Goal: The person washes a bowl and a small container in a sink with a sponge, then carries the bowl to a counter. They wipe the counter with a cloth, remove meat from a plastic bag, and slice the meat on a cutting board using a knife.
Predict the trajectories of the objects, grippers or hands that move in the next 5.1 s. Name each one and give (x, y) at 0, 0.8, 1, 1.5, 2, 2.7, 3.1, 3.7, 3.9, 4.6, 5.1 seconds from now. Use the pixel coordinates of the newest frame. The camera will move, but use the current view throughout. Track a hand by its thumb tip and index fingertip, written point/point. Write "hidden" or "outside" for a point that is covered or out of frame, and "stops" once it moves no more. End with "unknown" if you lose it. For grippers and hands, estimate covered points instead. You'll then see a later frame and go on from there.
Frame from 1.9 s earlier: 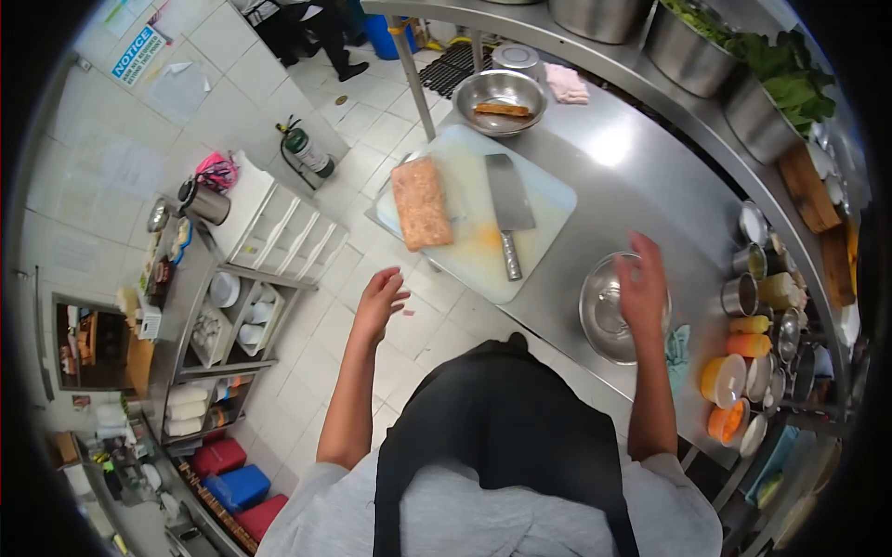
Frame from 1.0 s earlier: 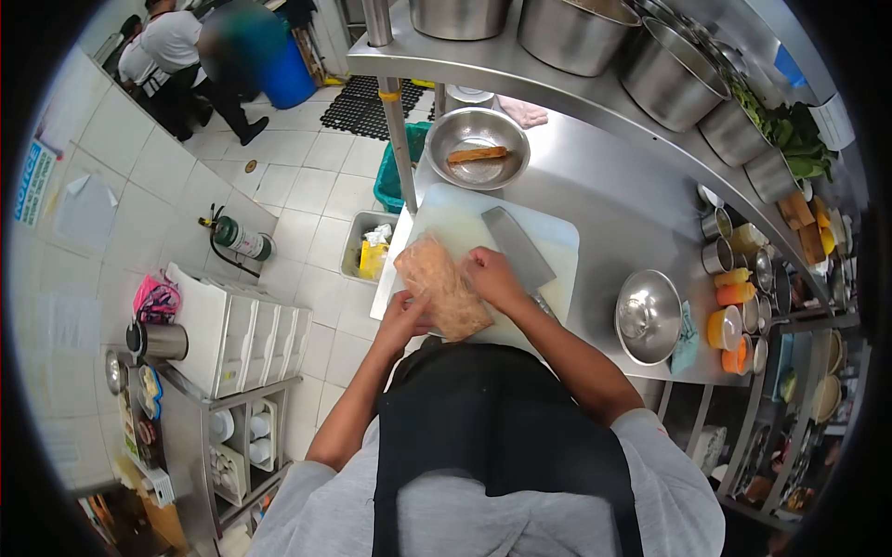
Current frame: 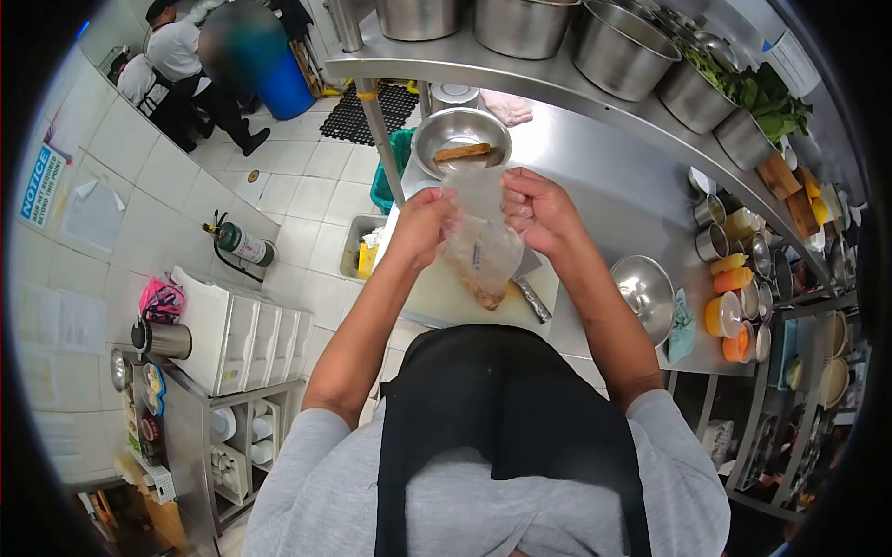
slab of raw meat: (477, 267) (438, 243) (434, 238) (448, 233) (452, 240) (462, 266) (459, 272) (462, 276) (435, 277) (459, 287) (446, 294)
clear plastic bag: (478, 234) (431, 219) (445, 223) (468, 247) (484, 238) (483, 263) (484, 270) (471, 264) (449, 261) (441, 265) (419, 266)
left hand: (451, 205)/(452, 194) (412, 213)/(452, 194) (398, 205)/(424, 185) (426, 242)/(434, 202) (423, 259)/(423, 207) (443, 288)/(441, 262) (443, 291)/(439, 265) (479, 296)/(465, 256) (491, 306)/(474, 262) (419, 257)/(427, 254) (434, 280)/(430, 264)
right hand: (507, 178)/(507, 184) (521, 151)/(507, 158) (557, 189)/(538, 182) (534, 229)/(530, 156) (509, 261)/(527, 226) (526, 247)/(499, 262) (509, 258)/(497, 262) (485, 237)/(490, 250) (468, 239)/(466, 245) (474, 281)/(471, 237) (447, 283)/(441, 258)

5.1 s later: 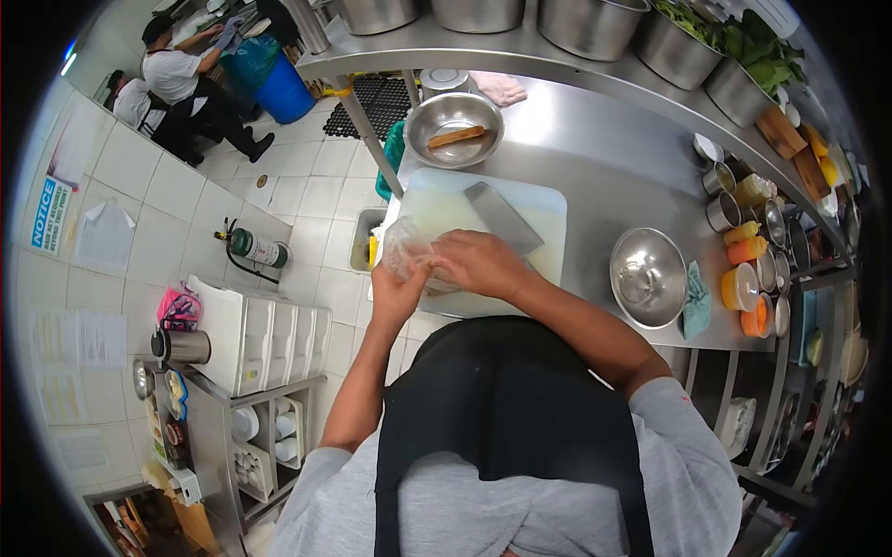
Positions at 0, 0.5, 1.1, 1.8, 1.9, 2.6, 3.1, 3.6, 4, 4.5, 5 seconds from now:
slab of raw meat: (439, 278) (424, 275) (434, 286) (429, 249) (431, 244) (438, 262) (462, 250) (463, 245) (466, 257) (484, 262) (485, 267)
clear plastic bag: (411, 252) (397, 264) (405, 280) (390, 240) (390, 238) (369, 194) (352, 244) (371, 228) (371, 228) hidden hidden
left hand: (428, 266)/(423, 250) (394, 254)/(398, 256) (390, 279)/(391, 276) (396, 263)/(373, 242) (409, 263)/(374, 233) (333, 195)/(330, 186) (325, 225)/(325, 220) (354, 211)/(337, 194) (437, 258)/(439, 221) (461, 291)/(479, 234) (466, 292)/(477, 242)
right hand: (440, 267)/(432, 243) (435, 298)/(415, 249) (448, 298)/(435, 269) (433, 270)/(440, 242) (427, 266)/(438, 238) (475, 286)/(472, 250) (491, 271)/(488, 242) (487, 267)/(493, 235) (503, 254)/(521, 239) (697, 252)/(685, 232) (669, 268)/(642, 252)

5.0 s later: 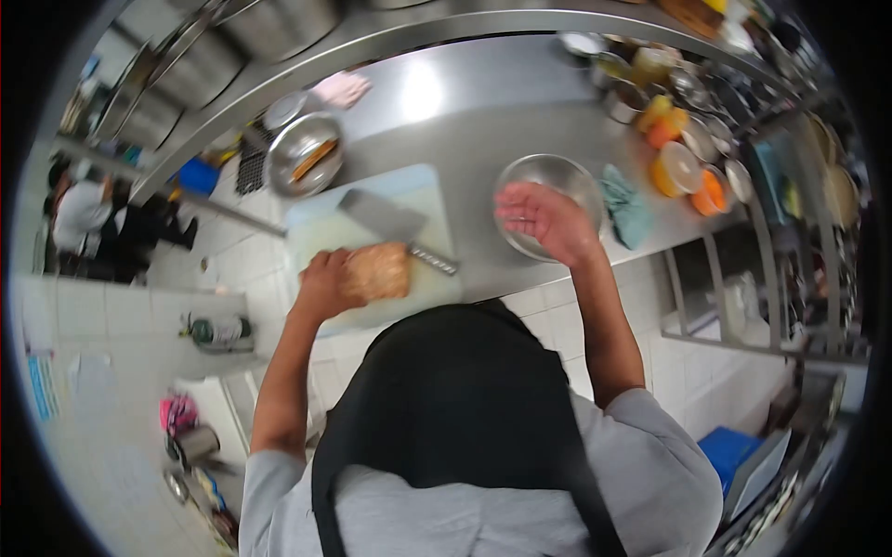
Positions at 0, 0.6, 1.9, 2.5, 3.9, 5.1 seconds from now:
steel cleaver: (392, 226) (410, 223) (355, 227) (368, 223) (366, 226) (368, 232)
left hand: (360, 305)/(349, 255) (356, 309)/(337, 257) (358, 292)/(337, 272) stops
right hand: (539, 195)/(504, 192) (446, 250)/(442, 234) (399, 241)/(388, 223) (406, 238)/(398, 222) (406, 238)/(390, 220) (405, 246)/(401, 232)

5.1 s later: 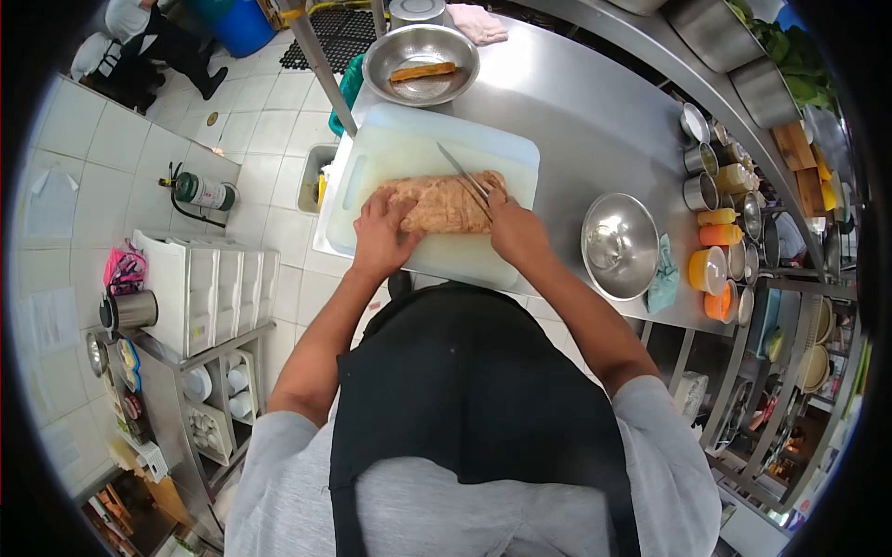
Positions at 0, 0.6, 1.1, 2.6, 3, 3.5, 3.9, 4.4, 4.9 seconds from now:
steel cleaver: (468, 178) (465, 181) (479, 120) (472, 152) (464, 183) (497, 233) (475, 201) (511, 213) (481, 197)
right hand: (501, 214)/(502, 198) (492, 218)/(501, 204) (501, 189)/(514, 170) (495, 206)/(507, 192) (495, 226)/(496, 216) (530, 273)/(531, 260) (508, 239)/(506, 228) (537, 261)/(539, 246) (505, 236)/(504, 230)

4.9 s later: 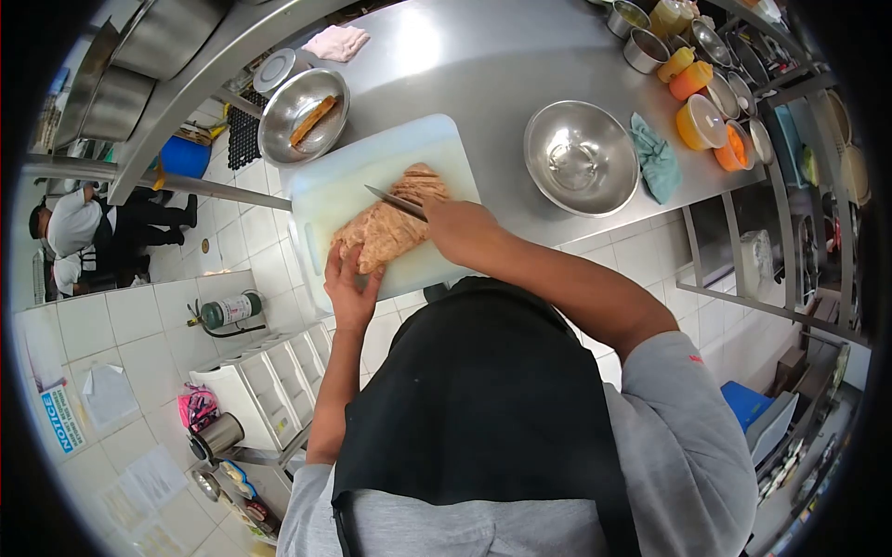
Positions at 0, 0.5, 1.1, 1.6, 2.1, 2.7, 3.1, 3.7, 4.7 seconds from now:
steel cleaver: (401, 205) (461, 209) (403, 197) (385, 209) (333, 174) (359, 191) (378, 206) (411, 221) (394, 212)
right hand: (444, 226)/(443, 220) (512, 237)/(507, 224) (452, 217)/(445, 203) (434, 233)/(427, 215) (396, 225)/(393, 203) (407, 217)/(406, 193) (423, 222)/(419, 210) (455, 239)/(449, 225) (441, 243)/(442, 228)

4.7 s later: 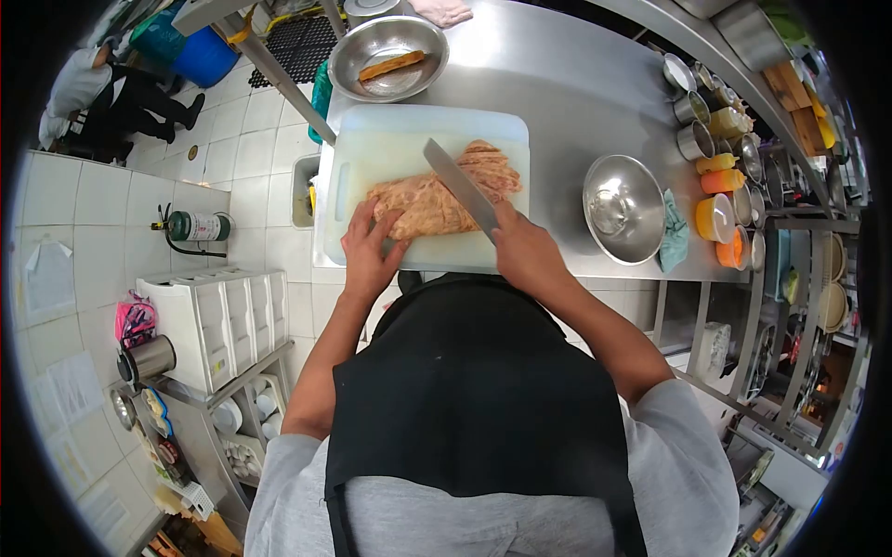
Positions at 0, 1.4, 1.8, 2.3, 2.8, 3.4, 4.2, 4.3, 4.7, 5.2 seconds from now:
steel cleaver: (464, 188) (431, 181) (460, 211) (437, 187) (492, 226) (445, 195) (432, 189) (437, 186) (438, 127) (448, 195)
right hand: (499, 235)/(505, 222) (469, 214)/(469, 201) (499, 249)/(498, 235) (475, 227)/(475, 215) (528, 266)/(529, 251) (486, 229)/(484, 215) (463, 236)/(471, 222) (470, 229)/(476, 215) (463, 200)/(477, 178) (473, 219)/(473, 204)

